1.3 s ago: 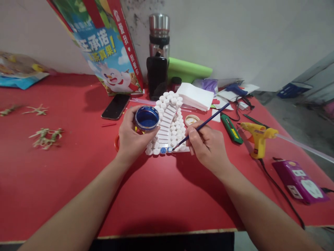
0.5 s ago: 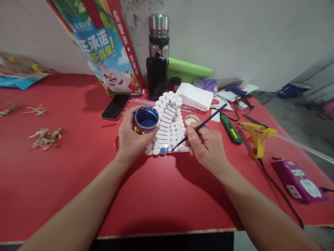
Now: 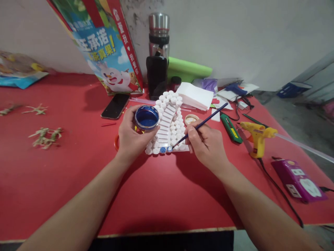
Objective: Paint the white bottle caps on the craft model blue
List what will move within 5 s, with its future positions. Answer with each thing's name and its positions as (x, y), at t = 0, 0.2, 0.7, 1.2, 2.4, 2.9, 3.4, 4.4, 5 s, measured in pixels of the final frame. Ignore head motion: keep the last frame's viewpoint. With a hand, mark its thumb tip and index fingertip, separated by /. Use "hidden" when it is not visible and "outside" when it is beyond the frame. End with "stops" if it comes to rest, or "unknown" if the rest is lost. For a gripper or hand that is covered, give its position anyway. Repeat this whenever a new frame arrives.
small jar of blue paint: (147, 119) (147, 118) (150, 122) (165, 132) (162, 130) (152, 122) stops
thin blue paintbrush: (200, 125) (199, 126) (209, 122) (229, 125) (235, 125) (210, 124) (199, 129) stops
left hand: (157, 127)/(145, 108) (158, 127)/(145, 108) (160, 129)/(149, 111) (171, 140)/(167, 121) (166, 137)/(163, 119) (161, 130)/(151, 111) stops
right hand: (188, 127)/(190, 138) (187, 126)/(188, 136) (195, 120)/(194, 133) (204, 122)/(196, 133) (211, 121)/(201, 132) (194, 124)/(192, 136) (185, 131)/(184, 140) (187, 128)/(185, 138) (186, 127)/(184, 138)

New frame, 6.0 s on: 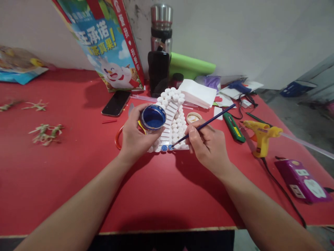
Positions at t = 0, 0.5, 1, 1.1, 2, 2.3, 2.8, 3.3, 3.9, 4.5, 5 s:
thin blue paintbrush: (204, 125) (202, 126) (202, 125) (207, 123) (202, 125) (203, 125) (226, 114) (214, 116) (207, 123) stops
left hand: (165, 126)/(152, 107) (165, 127)/(152, 108) (164, 127)/(153, 108) (163, 127)/(152, 107) (163, 127)/(152, 107) (164, 127)/(153, 108) (161, 125)/(148, 106) (158, 126)/(146, 106) (160, 126)/(148, 107) stops
right hand: (187, 127)/(187, 138) (187, 128)/(186, 138) (189, 126)/(188, 137) (189, 125)/(189, 135) (188, 127)/(189, 138) (188, 128)/(189, 138) (213, 108)/(208, 123) (202, 110)/(203, 128) (191, 121)/(197, 140) (190, 125)/(195, 141) (190, 124)/(194, 137)

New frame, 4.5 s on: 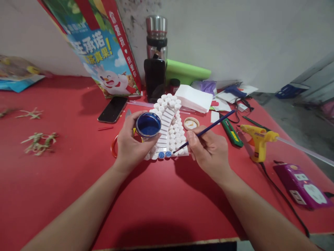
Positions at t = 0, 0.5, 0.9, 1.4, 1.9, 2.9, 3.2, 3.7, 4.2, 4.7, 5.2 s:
small jar of blue paint: (149, 126) (150, 127) (150, 127) (163, 136) (167, 140) (152, 128) stops
thin blue paintbrush: (204, 132) (204, 130) (207, 128) (242, 132) (227, 130) (210, 125) (208, 126) (208, 126) (205, 127) (210, 123) (211, 123)
left hand: (158, 134)/(146, 114) (159, 135)/(148, 116) (159, 135)/(149, 117) (169, 143)/(165, 125) (172, 146)/(172, 129) (161, 135)/(150, 116) stops
right hand: (187, 132)/(193, 149) (187, 131)/(191, 145) (191, 128)/(194, 142) (208, 130)/(198, 138) (199, 130)/(193, 140) (190, 128)/(193, 144) (188, 130)/(192, 145) (188, 129)/(193, 145) (188, 129)/(192, 143) (189, 127)/(193, 141) (190, 127)/(193, 140)

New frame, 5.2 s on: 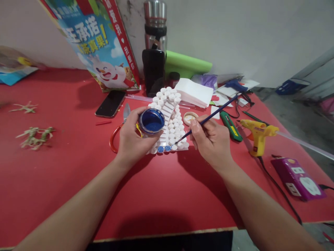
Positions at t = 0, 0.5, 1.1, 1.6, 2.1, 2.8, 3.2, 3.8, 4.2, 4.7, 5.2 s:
small jar of blue paint: (152, 122) (152, 122) (152, 122) (151, 123) (152, 122) (152, 122) (152, 122) (152, 122) (155, 126) (166, 135) (165, 135)
thin blue paintbrush: (211, 116) (209, 117) (203, 121) (202, 121) (201, 124) (207, 121) (200, 124) (210, 118) (244, 115) (233, 121) (237, 119)
left hand: (160, 131)/(150, 111) (160, 131)/(150, 112) (160, 130)/(150, 111) (161, 131)/(150, 111) (161, 131)/(150, 112) (161, 131)/(150, 112) (160, 131)/(150, 112) (160, 131)/(151, 111) (162, 133)/(156, 114) (172, 142)/(171, 125) (171, 142)/(170, 124)
right hand: (190, 121)/(192, 134) (191, 121)/(193, 135) (189, 122)/(195, 138) (188, 125)/(194, 139) (186, 124)/(191, 141) (186, 124)/(192, 139) (186, 127)/(191, 141) (188, 123)/(191, 138) (224, 108)/(212, 124) (204, 120)/(197, 133) (207, 117)/(200, 131)

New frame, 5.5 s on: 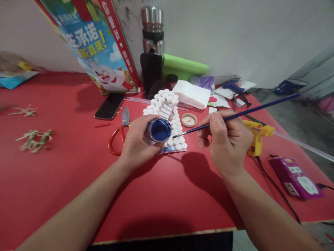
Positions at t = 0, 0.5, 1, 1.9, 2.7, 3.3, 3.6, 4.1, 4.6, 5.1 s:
small jar of blue paint: (158, 131) (154, 127) (154, 127) (154, 127) (152, 127) (152, 126) (152, 126) (150, 125) (147, 125) (147, 123)
thin blue paintbrush: (236, 116) (204, 121) (203, 121) (204, 119) (200, 123) (199, 124) (199, 124) (200, 124) (195, 123) (205, 120)
left hand: (164, 138)/(160, 120) (160, 134)/(153, 116) (159, 134)/(153, 116) (159, 134)/(154, 115) (158, 134)/(152, 115) (158, 133)/(151, 114) (158, 133)/(151, 114) (158, 133)/(150, 114) (158, 132)/(148, 112) (156, 130)/(145, 111)
right hand: (212, 111)/(205, 128) (187, 121)/(191, 138) (186, 122)/(190, 138) (188, 121)/(191, 136) (187, 121)/(191, 137) (185, 122)/(190, 139) (185, 124)/(190, 139) (185, 123)/(189, 139) (185, 122)/(189, 137) (192, 117)/(193, 134)

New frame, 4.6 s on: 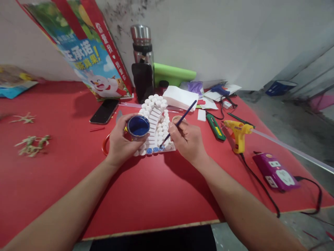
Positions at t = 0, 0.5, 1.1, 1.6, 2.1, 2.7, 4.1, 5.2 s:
thin blue paintbrush: (178, 124) (187, 121) (186, 122) (183, 124) (182, 125) (186, 122) (181, 126) (182, 125)
right hand: (169, 123)/(175, 138) (175, 119)/(179, 135) (172, 122)/(178, 135) (171, 123)/(179, 139) (171, 126)/(177, 139) (171, 124)/(177, 138) (168, 127)/(175, 142) (170, 128)/(178, 140)

